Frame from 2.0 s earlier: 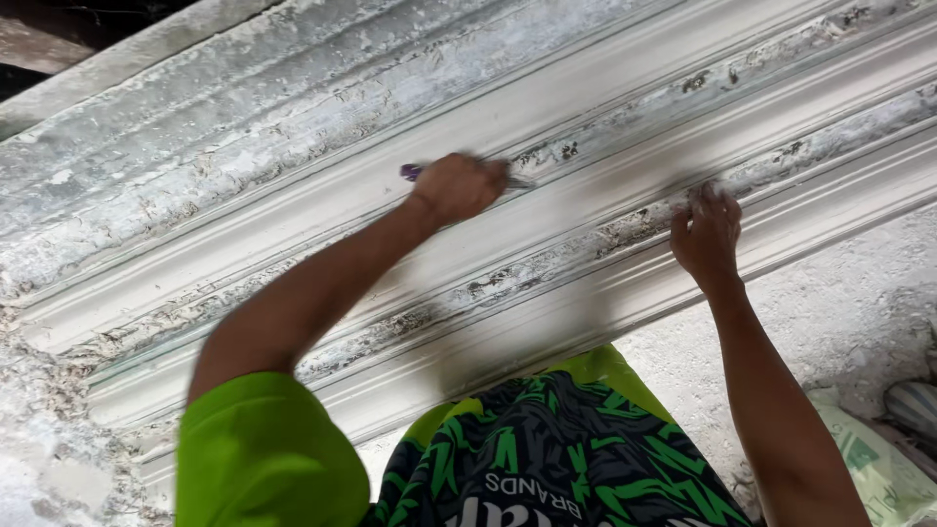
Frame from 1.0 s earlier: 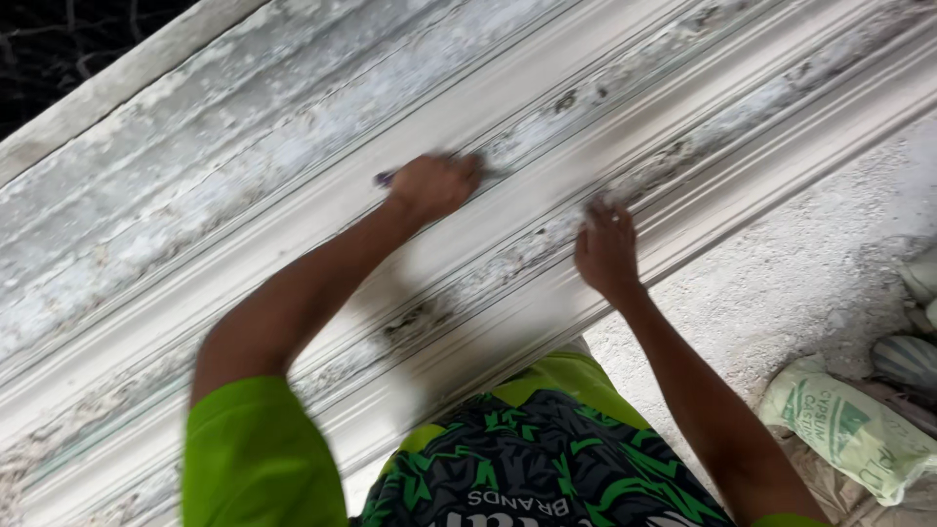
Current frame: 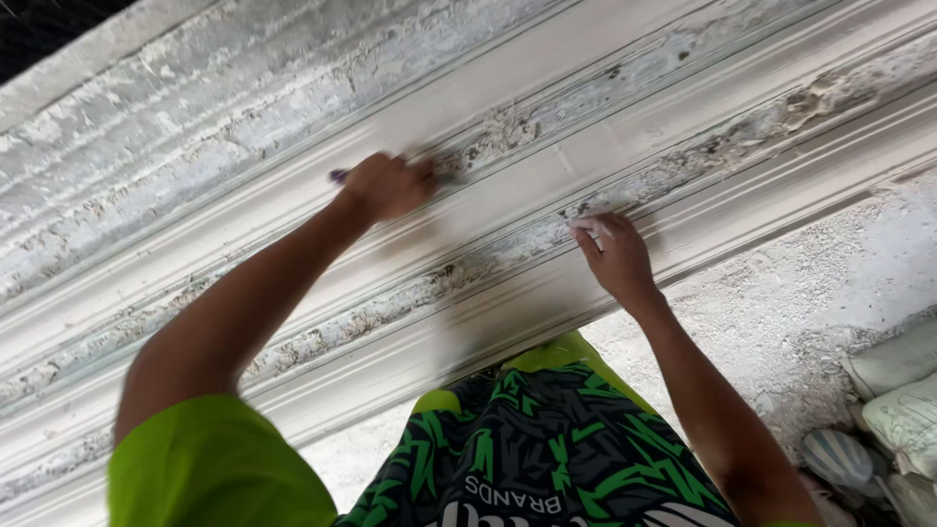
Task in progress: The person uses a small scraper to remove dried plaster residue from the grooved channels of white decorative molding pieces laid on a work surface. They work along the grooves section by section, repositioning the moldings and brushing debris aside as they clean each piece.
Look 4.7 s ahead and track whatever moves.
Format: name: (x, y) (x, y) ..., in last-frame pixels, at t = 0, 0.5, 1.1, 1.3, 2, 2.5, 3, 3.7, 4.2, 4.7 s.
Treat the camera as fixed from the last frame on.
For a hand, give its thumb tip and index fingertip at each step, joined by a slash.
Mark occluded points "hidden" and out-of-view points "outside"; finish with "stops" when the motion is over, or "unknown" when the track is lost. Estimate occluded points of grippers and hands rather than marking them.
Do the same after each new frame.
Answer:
small metal scraper with purple handle: (398, 173) (467, 150) (721, 13) outside outside (669, 148) (530, 352) (460, 407) (255, 497) (46, 464)
left hand: (420, 194)/(439, 178) (470, 159)/(479, 150) (749, 27)/(746, 26) outside outside (690, 167)/(659, 148) (538, 340)/(532, 335) (483, 415)/(461, 400) (283, 495)/(271, 489) (80, 454)/(54, 463)
right hand: (575, 232)/(578, 226) (592, 230)/(595, 224) (828, 145)/(832, 133) (893, 100)/(915, 79) (917, 80)/outside (842, 75)/(838, 70) (631, 268)/(612, 255) (463, 376)/(458, 364) (238, 455)/(240, 442) (113, 415)/(64, 388)

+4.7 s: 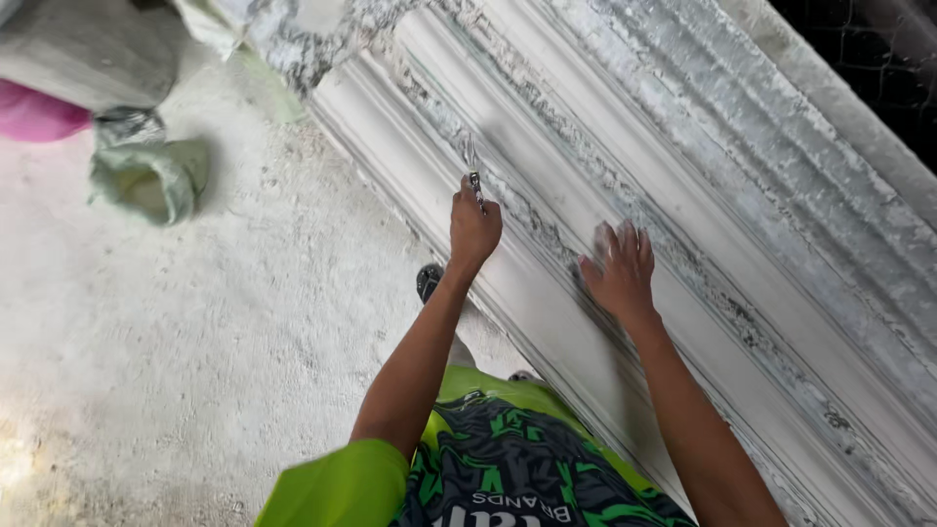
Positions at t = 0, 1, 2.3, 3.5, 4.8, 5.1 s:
small metal scraper with purple handle: (473, 173) (449, 136) (447, 149) (527, 249) (537, 247) (616, 321)
left hand: (493, 205)/(467, 175) (451, 141)/(426, 123) (415, 157)/(436, 153) (514, 253)/(536, 261) (512, 247)/(525, 249) (593, 323)/(601, 324)
right hand: (575, 251)/(601, 210) (573, 234)/(597, 209) (569, 311)/(587, 298) (505, 356)/(525, 353) (517, 364)/(519, 360) (525, 398)/(527, 396)

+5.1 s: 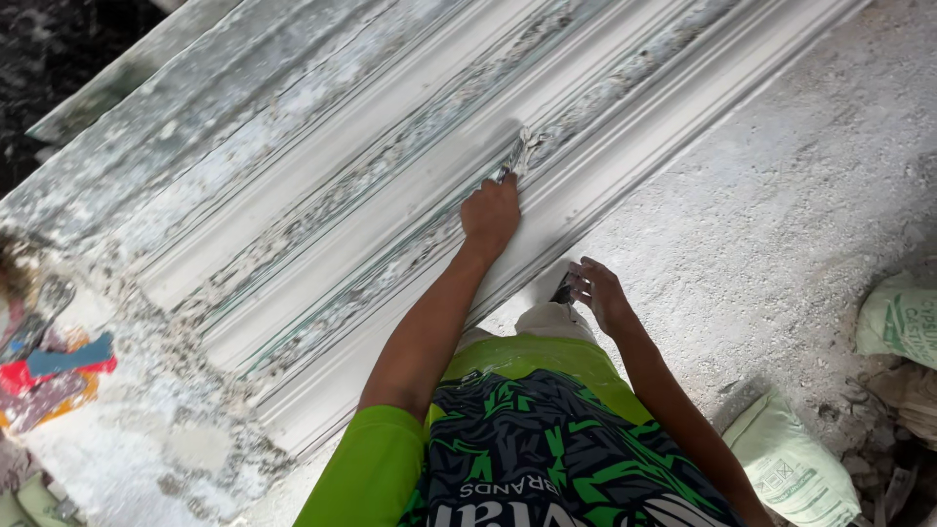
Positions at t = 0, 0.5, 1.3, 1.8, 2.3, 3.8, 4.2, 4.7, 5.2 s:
small metal scraper with purple handle: (511, 164) (659, 38) outside outside outside outside outside outside outside
left hand: (512, 187)/(513, 178) (666, 44)/(651, 53) outside outside outside outside outside outside outside
right hand: (581, 257)/(578, 250) (722, 200)/(705, 193) (843, 107)/(824, 103) (908, 72)/(884, 74) outside outside outside outside outside

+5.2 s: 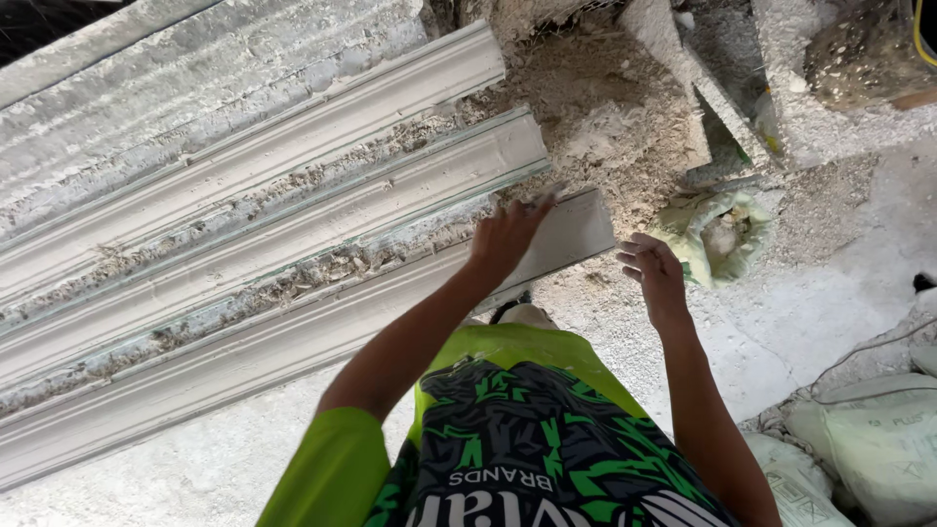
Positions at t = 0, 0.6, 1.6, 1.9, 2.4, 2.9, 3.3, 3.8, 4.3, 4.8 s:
small metal scraper with purple handle: (524, 203) (488, 209) (465, 103) (466, 106) (496, 84) (511, 184) (467, 198) (313, 370) outside outside
left hand: (524, 218)/(544, 191) (465, 238)/(482, 218) (466, 127)/(471, 123) (468, 130)/(478, 118) (484, 105)/(479, 103) (507, 216)/(503, 189) (459, 242)/(448, 215) (327, 390)/(307, 370) outside outside
right hand: (638, 248)/(630, 236) (624, 243)/(617, 232) (638, 262)/(630, 248) (633, 265)/(627, 252) (637, 266)/(630, 252) (624, 270)/(618, 258) (603, 240)/(596, 230) (403, 273)/(397, 264) (192, 459)/(197, 447) outside

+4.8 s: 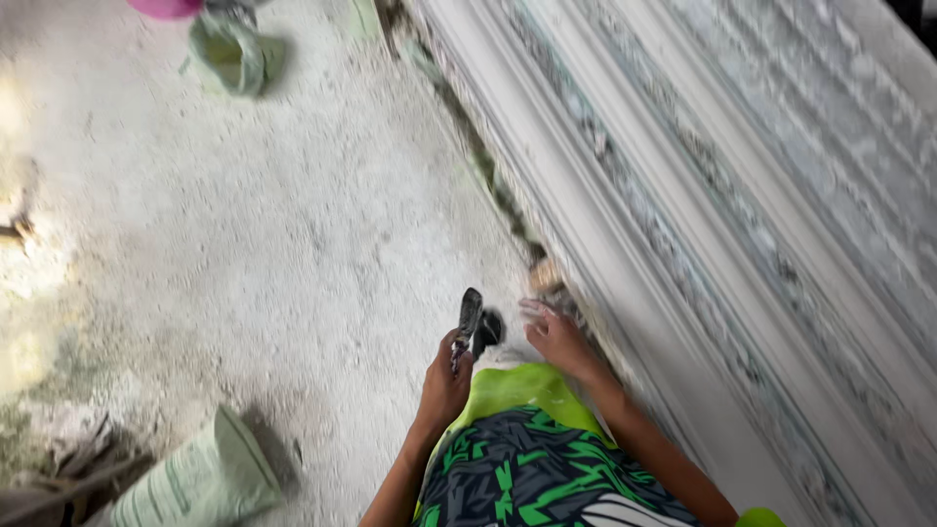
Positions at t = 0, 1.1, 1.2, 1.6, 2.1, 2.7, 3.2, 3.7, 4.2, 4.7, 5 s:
small metal scraper with purple handle: (464, 328) (453, 51) (460, 56) (518, 77) outside (475, 12) outside (458, 13) (489, 41) (499, 45) (551, 118)
left hand: (467, 353)/(458, 330) (449, 58)/(452, 62) (454, 64)/(453, 71) (497, 69)/(507, 57) outside (455, 16)/(455, 20) outside (440, 6)/(461, 5) (479, 21)/(493, 42) (491, 16)/(507, 40) (543, 98)/(554, 115)
right hand: (520, 321)/(514, 301) (441, 76)/(462, 53) (453, 74)/(472, 57) (525, 95)/(531, 92) outside (471, 10)/(479, 3) outside (469, 111)/(483, 99) (491, 191)/(493, 222) (502, 233)/(508, 245) (499, 226)/(503, 240)

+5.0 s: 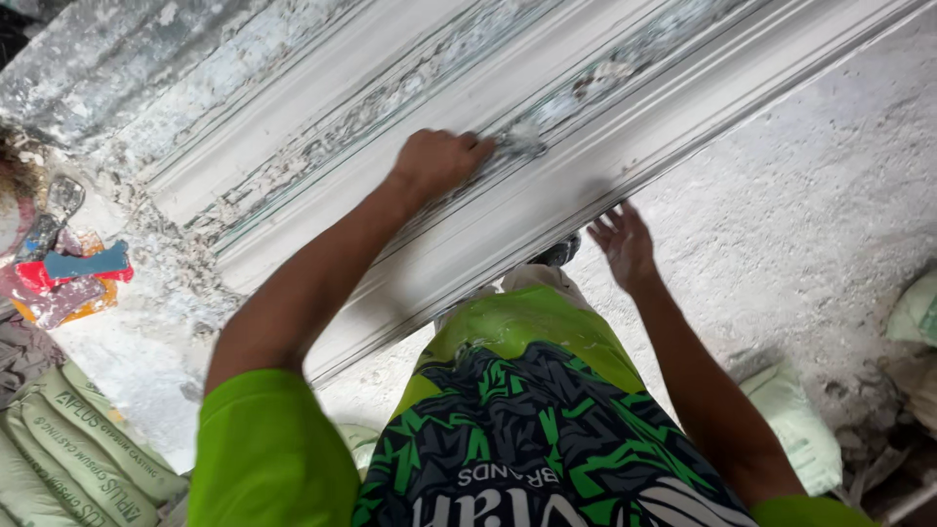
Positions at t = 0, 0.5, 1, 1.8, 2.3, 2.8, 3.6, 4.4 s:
small metal scraper with purple handle: (498, 145) (435, 188) (597, 79) (621, 60) outside outside outside outside
left hand: (472, 157)/(490, 141) (392, 208)/(429, 172) (565, 98)/(586, 76) (569, 69)/(618, 43) outside outside outside outside
right hand: (627, 200)/(615, 192) (722, 130)/(704, 119) (725, 140)/(707, 135) (767, 155)/(743, 153) outside/(911, 27) outside outside outside

